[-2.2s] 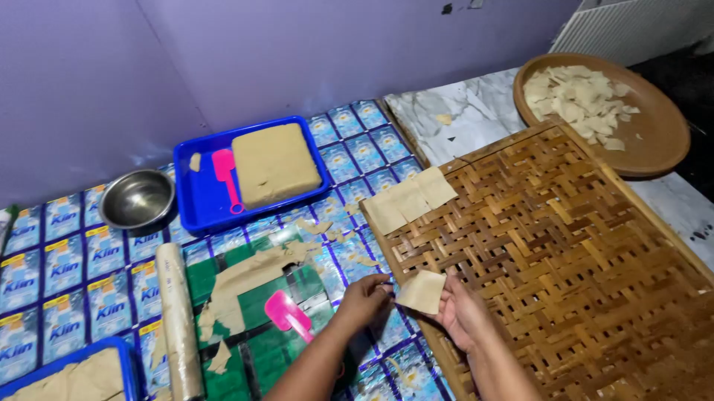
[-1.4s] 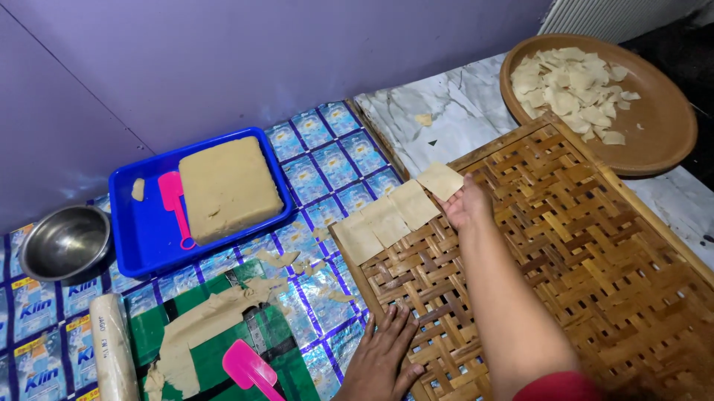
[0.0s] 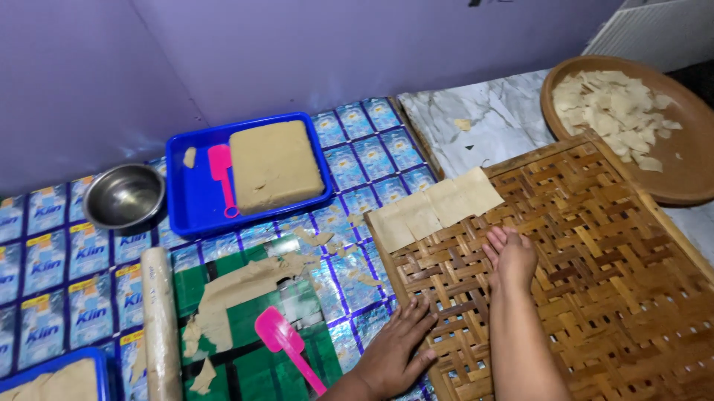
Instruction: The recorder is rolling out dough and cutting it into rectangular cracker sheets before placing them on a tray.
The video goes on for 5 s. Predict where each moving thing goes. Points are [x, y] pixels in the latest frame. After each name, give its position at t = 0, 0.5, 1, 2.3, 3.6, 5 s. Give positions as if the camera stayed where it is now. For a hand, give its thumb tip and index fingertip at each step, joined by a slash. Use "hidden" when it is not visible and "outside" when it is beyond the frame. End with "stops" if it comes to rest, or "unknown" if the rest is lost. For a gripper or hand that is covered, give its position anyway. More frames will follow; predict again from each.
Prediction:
plastic-wrapped rolling pin: [161, 331] [161, 331] [155, 326] [129, 341] [132, 343] [236, 267]
pink plastic spatula: [288, 345] [272, 349] [311, 296] [214, 340] [285, 267] hidden
left hand: [434, 352]/[436, 315] [208, 373]/[199, 353] [184, 380]/[149, 358] [160, 388]/[123, 380] [164, 388]/[130, 382] [217, 279]/[206, 268]
right hand: [514, 233]/[505, 229] [305, 366]/[309, 353] [325, 311]/[323, 306] [253, 362]/[229, 328] [288, 301]/[284, 279] [261, 232]/[277, 234]

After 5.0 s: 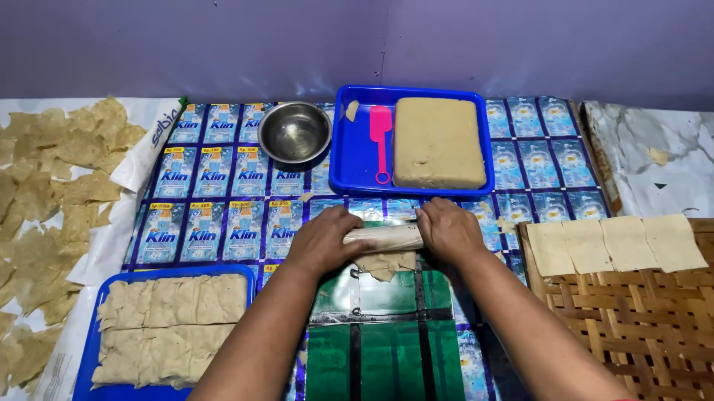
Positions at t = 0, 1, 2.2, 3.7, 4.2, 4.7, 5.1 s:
plastic-wrapped rolling pin: [385, 238] [387, 251] [384, 309] [388, 285] [381, 305] [382, 293] [381, 305]
left hand: [372, 246]/[357, 230] [352, 228]/[342, 240] [346, 305]/[337, 275] [343, 260]/[337, 223] [342, 285]/[336, 253] [344, 267]/[332, 237] [344, 287]/[337, 257]
right hand: [417, 211]/[428, 218] [418, 228]/[430, 239] [416, 303]/[426, 267] [412, 241]/[419, 211] [409, 277]/[410, 246] [407, 255]/[411, 223] [410, 279]/[410, 249]

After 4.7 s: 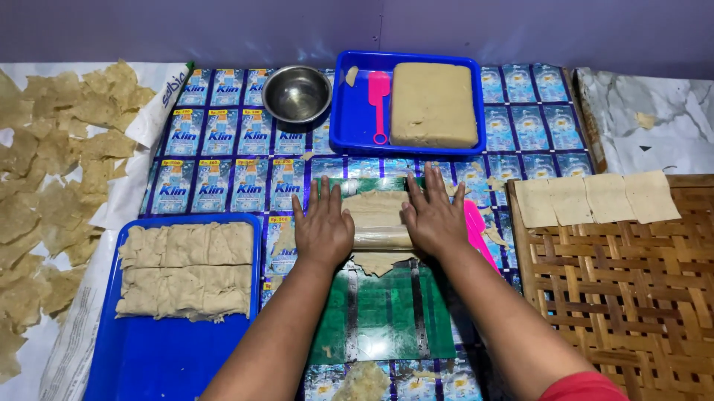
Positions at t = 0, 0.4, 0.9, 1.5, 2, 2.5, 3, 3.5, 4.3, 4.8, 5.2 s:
plastic-wrapped rolling pin: [380, 238] [378, 248] [381, 209] [377, 246] [375, 224] [379, 210] [374, 252] [323, 232] stops
pink plastic spatula: [477, 232] [477, 232] [477, 232] [477, 232] [477, 232] [477, 232] [477, 232] [463, 233] [419, 276] [418, 270] [418, 256]
left hand: [346, 212]/[336, 187] [346, 230]/[340, 204] [343, 160]/[333, 138] [349, 229]/[336, 202] [347, 210]/[339, 186] [347, 176]/[336, 152] [333, 263]/[325, 236] [320, 285]/[295, 267] stops
right hand: [404, 204]/[409, 177] [406, 226]/[407, 201] [408, 152]/[418, 130] [402, 232]/[411, 203] [399, 210]/[414, 181] [402, 180]/[412, 152] [436, 258]/[435, 238] [478, 262]/[483, 244] [422, 296]/[429, 302] [419, 290]/[426, 295] [417, 274]/[423, 282]

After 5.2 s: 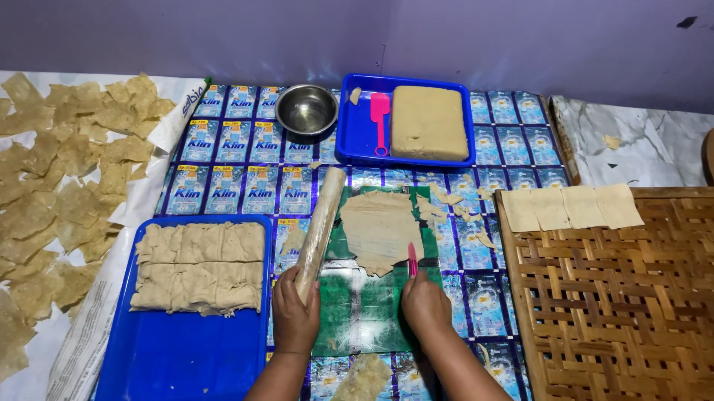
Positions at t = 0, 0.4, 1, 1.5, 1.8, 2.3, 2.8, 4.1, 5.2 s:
pink plastic spatula: [413, 264] [411, 240] [455, 249] [433, 255] [413, 255] [373, 261] [386, 283] [365, 225] [445, 229]
small dough scrap: hidden hidden hidden hidden hidden [361, 272] [359, 308] stops
right hand: [412, 280]/[418, 288] [410, 253]/[415, 263] [461, 253]/[462, 248] [442, 257]/[442, 257] [427, 256]/[425, 254] [381, 263]/[386, 262] [388, 298]/[398, 294] [364, 239]/[371, 237] [446, 236]/[455, 232]

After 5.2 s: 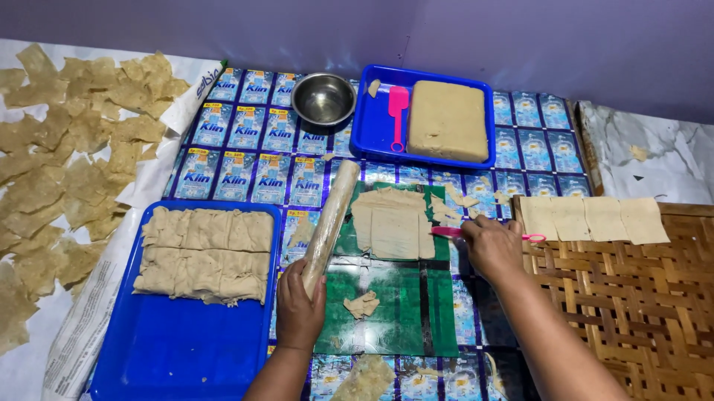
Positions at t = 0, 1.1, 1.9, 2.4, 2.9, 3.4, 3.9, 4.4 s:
plastic-wrapped rolling pin: [330, 228] [330, 228] [324, 228] [325, 228] [326, 226] [320, 215] stops
pink plastic spatula: [455, 232] [387, 221] [445, 241] [441, 215] [434, 260] [431, 260] [431, 259] [394, 254]
narrow dough strip: [426, 237] hidden [422, 232] [419, 201] [430, 201] stops
left hand: [323, 280]/[304, 262] [321, 279]/[301, 261] [320, 281]/[302, 263] [320, 280]/[301, 262] [321, 284]/[321, 263] [388, 283]/[396, 260] [391, 246]/[396, 239] [366, 230]/[391, 243]
right hand: [456, 239]/[465, 235] [392, 221]/[399, 219] [443, 241]/[455, 244] [450, 222]/[449, 231] [436, 265]/[435, 272] [433, 267]/[429, 269] [431, 267]/[429, 273] [406, 289]/[407, 282]

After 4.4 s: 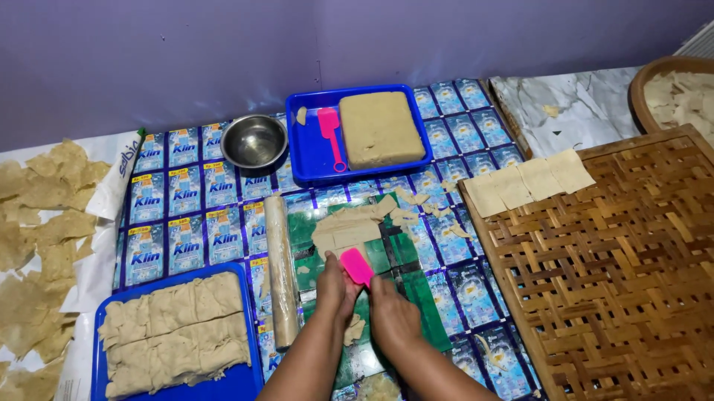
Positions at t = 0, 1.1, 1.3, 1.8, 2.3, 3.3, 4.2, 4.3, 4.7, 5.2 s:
pink plastic spatula: [359, 268] [401, 280] [401, 280] [401, 280] [401, 280] [401, 280] [394, 282] [393, 286] [381, 334] [355, 273]
rectangular dough sheet: [350, 261] [434, 273] [499, 274] [618, 170] [604, 161] [608, 166] stops
small dough scrap: [354, 330] [354, 330] [354, 330] [354, 330] [354, 330] [354, 330] [354, 330] [354, 330] [356, 318] [351, 253]
left hand: [327, 253]/[354, 258] [414, 260]/[418, 254] [475, 270]/[467, 253] [547, 329]/[536, 291] [529, 318]/[533, 296] [535, 320]/[536, 295] [380, 317]/[366, 292] [359, 326]/[336, 301] [329, 345]/[318, 307] [333, 335]/[320, 306]
right hand: [379, 299]/[379, 291] [479, 251]/[452, 259] [546, 258]/[524, 264] [667, 160]/[634, 162] [642, 163]/[632, 163] [651, 162]/[634, 164] [410, 307]/[416, 291] [414, 299]/[419, 290] [404, 333]/[413, 336] [377, 284]/[379, 276]

